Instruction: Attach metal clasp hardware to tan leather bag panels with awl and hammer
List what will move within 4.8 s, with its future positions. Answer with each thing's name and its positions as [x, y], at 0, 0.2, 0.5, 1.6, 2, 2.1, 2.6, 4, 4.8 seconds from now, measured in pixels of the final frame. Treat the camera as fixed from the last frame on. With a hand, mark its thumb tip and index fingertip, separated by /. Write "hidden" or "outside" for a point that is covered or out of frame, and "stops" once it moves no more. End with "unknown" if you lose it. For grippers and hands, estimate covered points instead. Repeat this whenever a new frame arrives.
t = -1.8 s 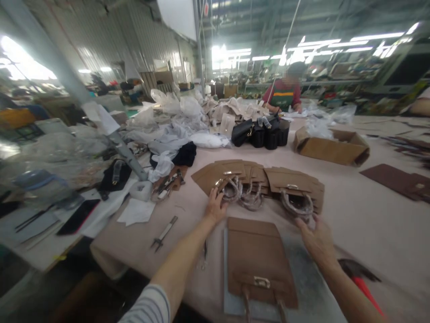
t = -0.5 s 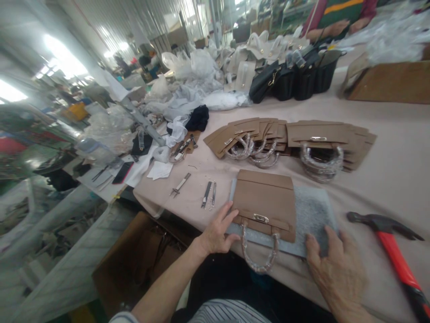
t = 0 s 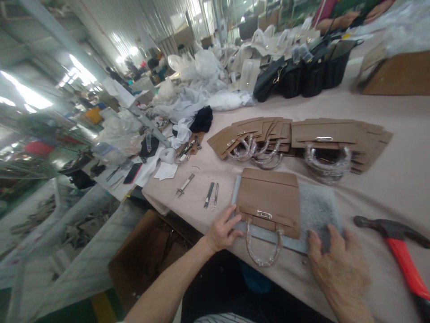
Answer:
tan leather bag panel with handle: [269, 203] [269, 203] [269, 203] [269, 203] [267, 206] [268, 206] [269, 216] [273, 234] [267, 235]
grey work board: [289, 214] [290, 213] [285, 214] [287, 222] stops
two-pronged metal punch: [185, 185] [185, 185] [185, 185] [185, 179] [186, 179] [187, 181] [231, 201] [219, 220] [214, 228]
left hand: [242, 234]/[241, 216] [242, 234]/[240, 216] [241, 234]/[239, 219] [188, 187]/[186, 184] [191, 184]/[186, 185] [196, 182]/[190, 187] [238, 202]/[236, 202] [230, 230]/[233, 224] [224, 234]/[227, 230]
right hand: [311, 231]/[329, 223] [312, 231]/[330, 224] [301, 231]/[308, 217] unknown

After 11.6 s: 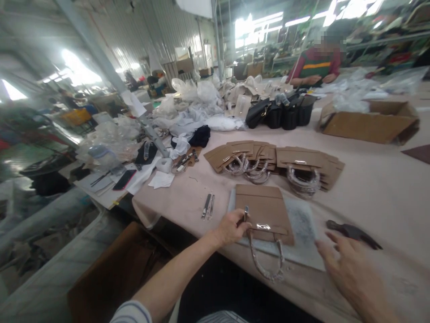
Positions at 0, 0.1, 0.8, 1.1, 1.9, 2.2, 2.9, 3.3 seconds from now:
tan leather bag panel with handle: [263, 214] [263, 214] [264, 215] [260, 219] [262, 219] [261, 217] [259, 215] [254, 212]
two-pronged metal punch: [245, 215] [244, 215] [234, 207] [270, 215] [262, 210] [258, 208] [258, 208] [258, 205]
left hand: [249, 225]/[249, 220] [248, 224]/[249, 220] [245, 213]/[243, 211] [279, 223]/[278, 221] [273, 215]/[272, 216] [269, 213]/[267, 214] [270, 216]/[269, 216] [267, 214]/[268, 213]

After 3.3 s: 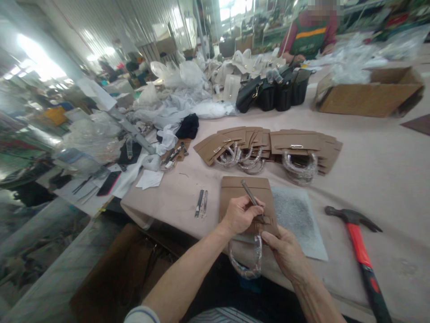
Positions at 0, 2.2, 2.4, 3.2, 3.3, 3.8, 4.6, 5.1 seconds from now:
tan leather bag panel with handle: [249, 206] [242, 201] stops
two-pronged metal punch: [253, 199] [265, 207] [265, 209] [264, 211] [264, 212] [261, 214] [183, 184] [183, 190]
red-handled claw hammer: [359, 248] [416, 215] [400, 216] [358, 218] [377, 218] [350, 234] stops
left hand: [262, 209]/[263, 207] [264, 222]/[264, 222] [265, 222]/[265, 224] [265, 224]/[264, 225] [264, 223]/[265, 224] [267, 224]/[268, 223] [185, 191]/[182, 193] [233, 219]/[229, 216]
right hand: [262, 231]/[257, 223] [378, 249]/[376, 266] unknown

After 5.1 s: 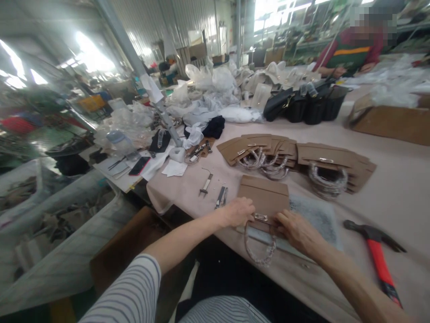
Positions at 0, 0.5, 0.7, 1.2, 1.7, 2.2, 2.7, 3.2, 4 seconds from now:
flat dark metal chisel: [220, 197] [220, 197] [220, 197] [220, 197] [220, 193] [221, 195] [250, 203] [252, 209] [255, 209]
left hand: [254, 219]/[250, 216] [240, 219]/[245, 227] [241, 221]/[244, 228] [241, 221]/[250, 223] [220, 203]/[217, 200] [224, 200]/[223, 199] [257, 207]/[252, 203] [255, 213]/[257, 212] [258, 213]/[260, 213]

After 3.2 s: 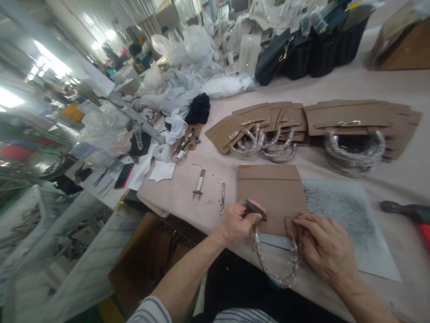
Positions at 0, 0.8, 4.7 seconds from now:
flat dark metal chisel: [255, 210] [260, 209] [268, 214]
red-handled claw hammer: [423, 229] [423, 229] outside
left hand: [260, 215]/[262, 212] [263, 214]/[266, 214] [268, 220]/[269, 216]
right hand: [306, 228]/[295, 224] [306, 228]/[296, 224] outside/[428, 269]

